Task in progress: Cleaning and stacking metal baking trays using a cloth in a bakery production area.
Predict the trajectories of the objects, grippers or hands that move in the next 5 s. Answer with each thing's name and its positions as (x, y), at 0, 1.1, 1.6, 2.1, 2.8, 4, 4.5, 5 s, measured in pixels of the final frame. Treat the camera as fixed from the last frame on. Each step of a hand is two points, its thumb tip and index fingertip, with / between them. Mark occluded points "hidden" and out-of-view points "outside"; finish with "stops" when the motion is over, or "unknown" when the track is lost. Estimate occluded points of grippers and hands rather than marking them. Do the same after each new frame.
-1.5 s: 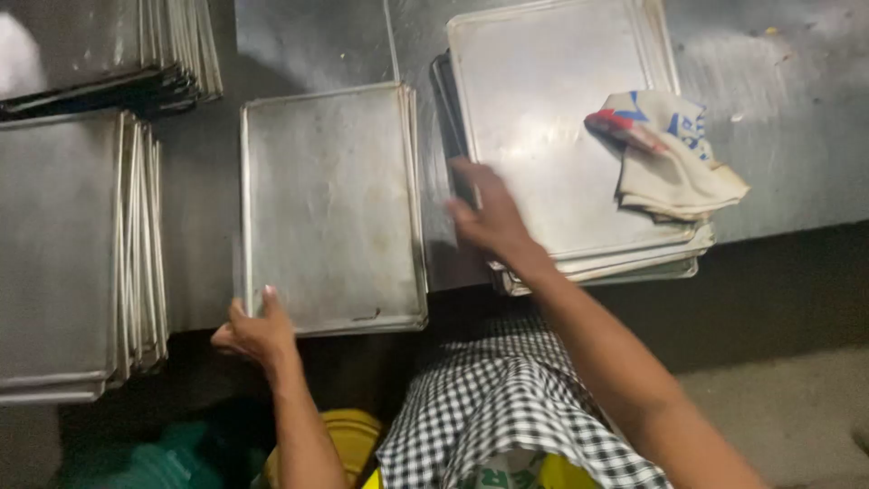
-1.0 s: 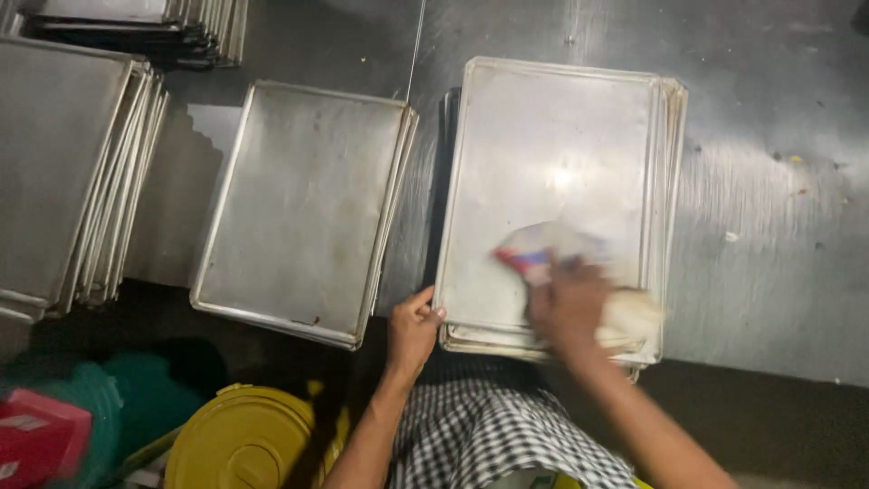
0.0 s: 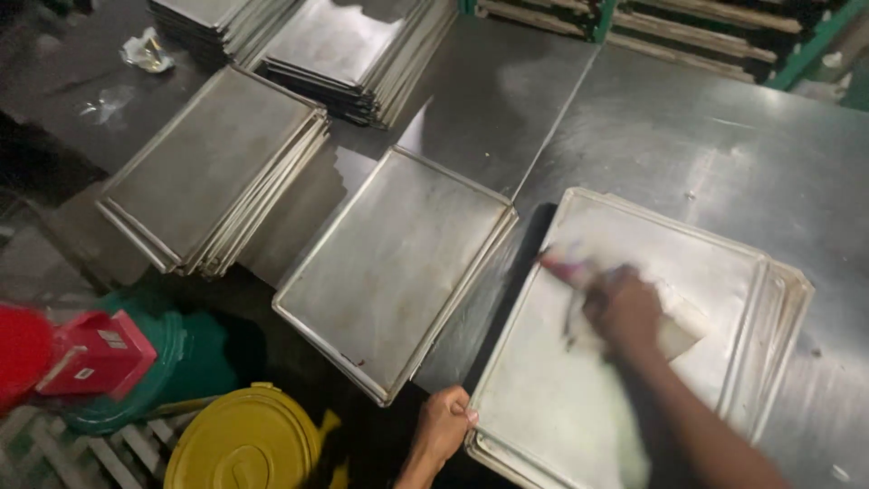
white cloth with red and blue print: (622, 299) (699, 297) outside outside (510, 431) (742, 403) (614, 396) (523, 424)
silver baking tray: (618, 346) (618, 346) (618, 346) (503, 354) (578, 375) hidden (355, 273) (370, 261)
left hand: (475, 411)/(463, 413) (481, 412)/(469, 411) (456, 399)/(446, 399) (459, 422)/(466, 406) (487, 482)/(494, 462) unknown
right hand: (595, 302)/(594, 293) (665, 280)/(681, 276) (614, 471)/(637, 445) outside (477, 437)/(469, 398) (741, 407)/(764, 375) (608, 403)/(621, 368) (517, 424)/(530, 393)

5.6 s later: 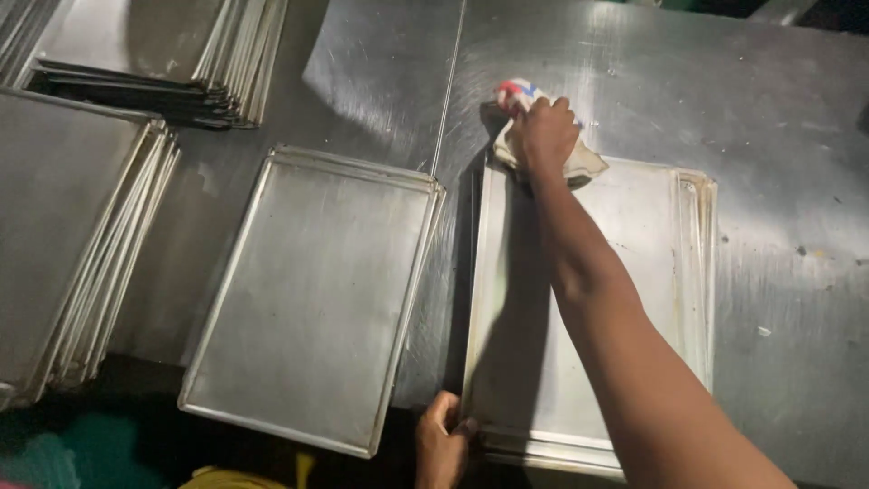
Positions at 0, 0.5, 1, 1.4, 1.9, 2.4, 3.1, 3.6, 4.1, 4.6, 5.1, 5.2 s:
white cloth with red and blue print: (543, 133) (625, 163) (622, 318) (710, 168) (637, 412) outside (510, 435) (628, 268) (856, 242) (696, 397) (657, 397) (658, 400)
silver baking tray with small dent: (577, 302) (577, 302) (577, 302) (577, 302) (577, 302) (582, 302) (572, 346) (572, 350) (563, 365) (374, 343) (296, 315) (295, 308)
left hand: (470, 425)/(465, 417) (464, 427)/(456, 421) (463, 434)/(453, 428) (475, 435)/(466, 428) (459, 411)/(453, 408) outside/(570, 461) (507, 488)/(508, 468) (515, 475)/(506, 454) (498, 461)/(485, 424) outside (264, 458)/(298, 426) (272, 457)/(305, 419)
right hand: (512, 122)/(528, 114) (605, 168)/(613, 143) (618, 313)/(615, 278) (684, 168)/(700, 153) (620, 425)/(632, 394) outside (518, 469)/(509, 432) (598, 275)/(605, 244) (855, 242)/outside (705, 407)/(720, 373) (640, 402)/(652, 371) (641, 403)/(654, 370)

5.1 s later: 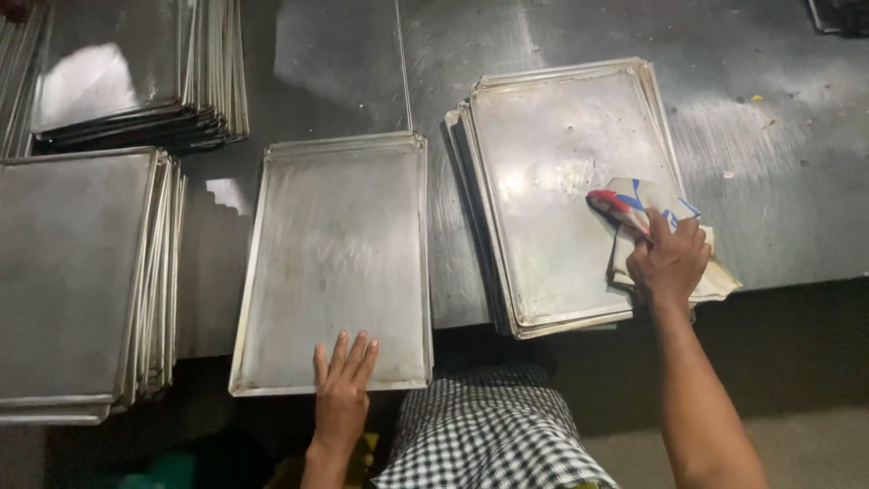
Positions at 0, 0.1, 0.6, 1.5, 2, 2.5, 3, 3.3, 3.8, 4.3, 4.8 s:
white cloth with red and blue print: (659, 234) (660, 236) (560, 288) (569, 140) (576, 256) (655, 37) (561, 264) (722, 256) (688, 229) (738, 244) (842, 175)
silver baking tray with dark specks: (577, 193) (577, 193) (577, 193) (577, 193) (577, 193) (577, 193) (577, 193) (577, 193) (577, 193) (572, 179) (623, 208)
left hand: (350, 375)/(371, 340) (357, 373)/(375, 335) (511, 313)/(504, 316) (529, 313)/(522, 314) (524, 310)/(518, 316) (546, 295)/(530, 304) (517, 302)/(512, 320) (526, 312)/(503, 308) (531, 319)/(512, 292) (532, 255)/(515, 247) (667, 324)/(665, 315)
right hand: (646, 244)/(649, 214) (647, 245)/(650, 213) (561, 300)/(548, 269) (569, 148)/(561, 134) (583, 244)/(564, 221) (641, 52)/(649, 37) (567, 275)/(559, 246) (720, 265)/(728, 237) (684, 236)/(685, 210) (744, 225)/(726, 224) (843, 174)/(847, 157)

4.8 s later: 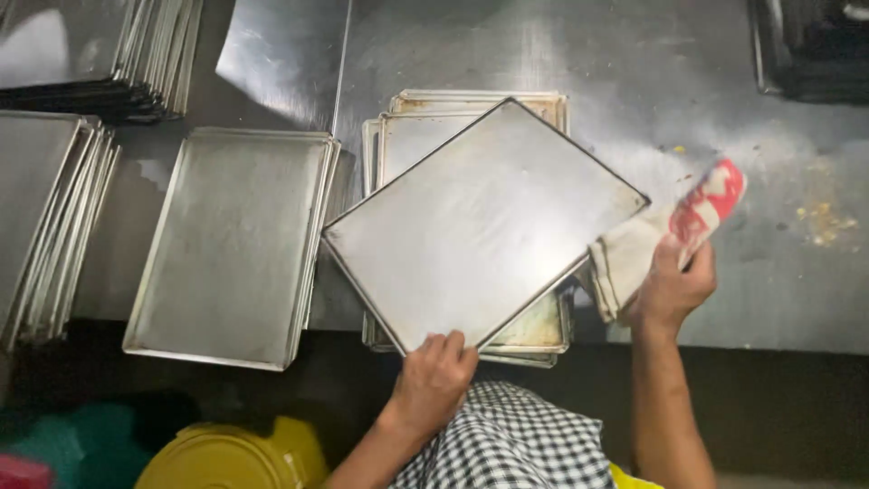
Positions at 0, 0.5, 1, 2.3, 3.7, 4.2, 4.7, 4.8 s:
white cloth with red and blue print: (665, 238) (386, 263) (401, 277) (504, 299) (363, 109) (480, 165) (405, 259) (382, 272)
silver baking tray with dark specks: (478, 242) (468, 243) (460, 248) (196, 298) (211, 265) stops
left hand: (462, 365)/(457, 357) (360, 297)/(356, 292) (352, 290)/(351, 298) (159, 423)/(176, 395) (373, 347)/(371, 351) (370, 337)/(370, 343) stops
right hand: (665, 236)/(671, 220) (388, 263)/(374, 237) (418, 266)/(409, 231) (494, 309)/(502, 280) (353, 136)/(348, 109) (467, 164)/(487, 160) (405, 251)/(396, 222) (377, 265)/(362, 238)

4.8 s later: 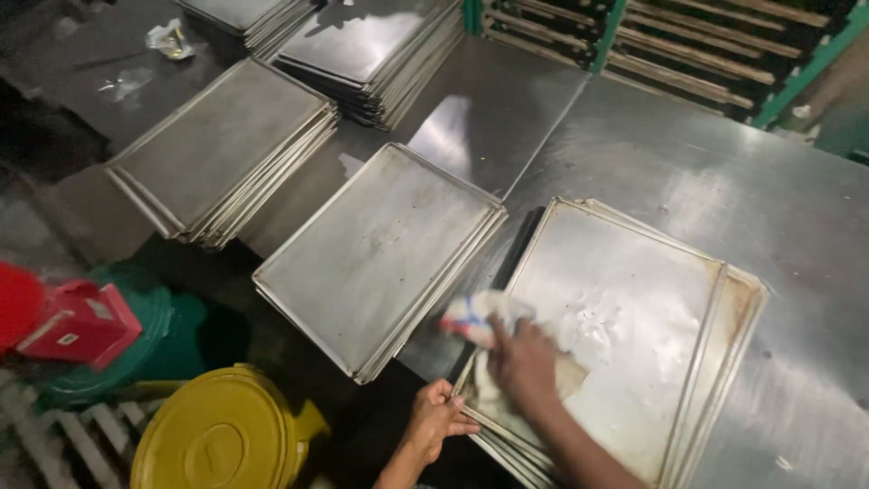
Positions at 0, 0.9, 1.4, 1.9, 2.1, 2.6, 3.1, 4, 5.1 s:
white cloth with red and blue print: (508, 346) (727, 267) (496, 391) outside outside (657, 427) (566, 280) (830, 405) (592, 410)
dented baking tray with brown stains: (591, 337) (591, 337) (591, 337) (543, 305) (591, 317) (563, 354) (563, 355) (553, 379) (361, 235)
left hand: (461, 396)/(458, 399) (462, 394)/(461, 397) (458, 396)/(460, 394) (410, 331)/(404, 337) (460, 468)/(448, 468) (459, 412)/(452, 414) (462, 415)/(464, 407) (429, 379)/(442, 372) (408, 357)/(406, 341)
right hand: (507, 337)/(507, 305) (699, 257)/(722, 254) (494, 403)/(500, 364) outside outside (619, 428)/(627, 419) (565, 281)/(564, 260) (832, 418)/(851, 398) (583, 425)/(597, 392)

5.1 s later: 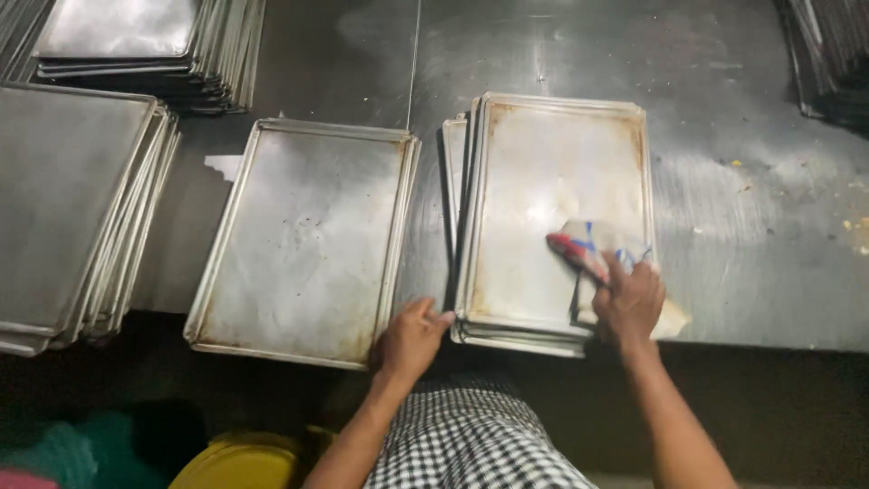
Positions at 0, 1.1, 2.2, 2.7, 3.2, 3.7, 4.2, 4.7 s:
white cloth with red and blue print: (611, 272) (522, 240) (638, 114) (650, 246) (644, 300) (785, 438) (775, 318) (538, 239)
baking tray with brown-stained corners: (557, 217) (557, 217) (557, 217) (557, 217) (557, 217) (538, 168) (607, 260) (574, 251)
left hand: (446, 319)/(433, 307) (485, 319)/(484, 320) (495, 313)/(491, 321) (487, 310)/(485, 321) (484, 308)/(480, 317) (492, 217)/(491, 208) (614, 396)/(603, 372) (513, 344)/(518, 343)
right hand: (610, 287)/(608, 256) (537, 237)/(531, 227) (616, 120)/(629, 100) (618, 258)/(632, 227) (637, 305)/(642, 279) (791, 432)/(796, 428) (774, 332)/(788, 324) (548, 230)/(545, 220)

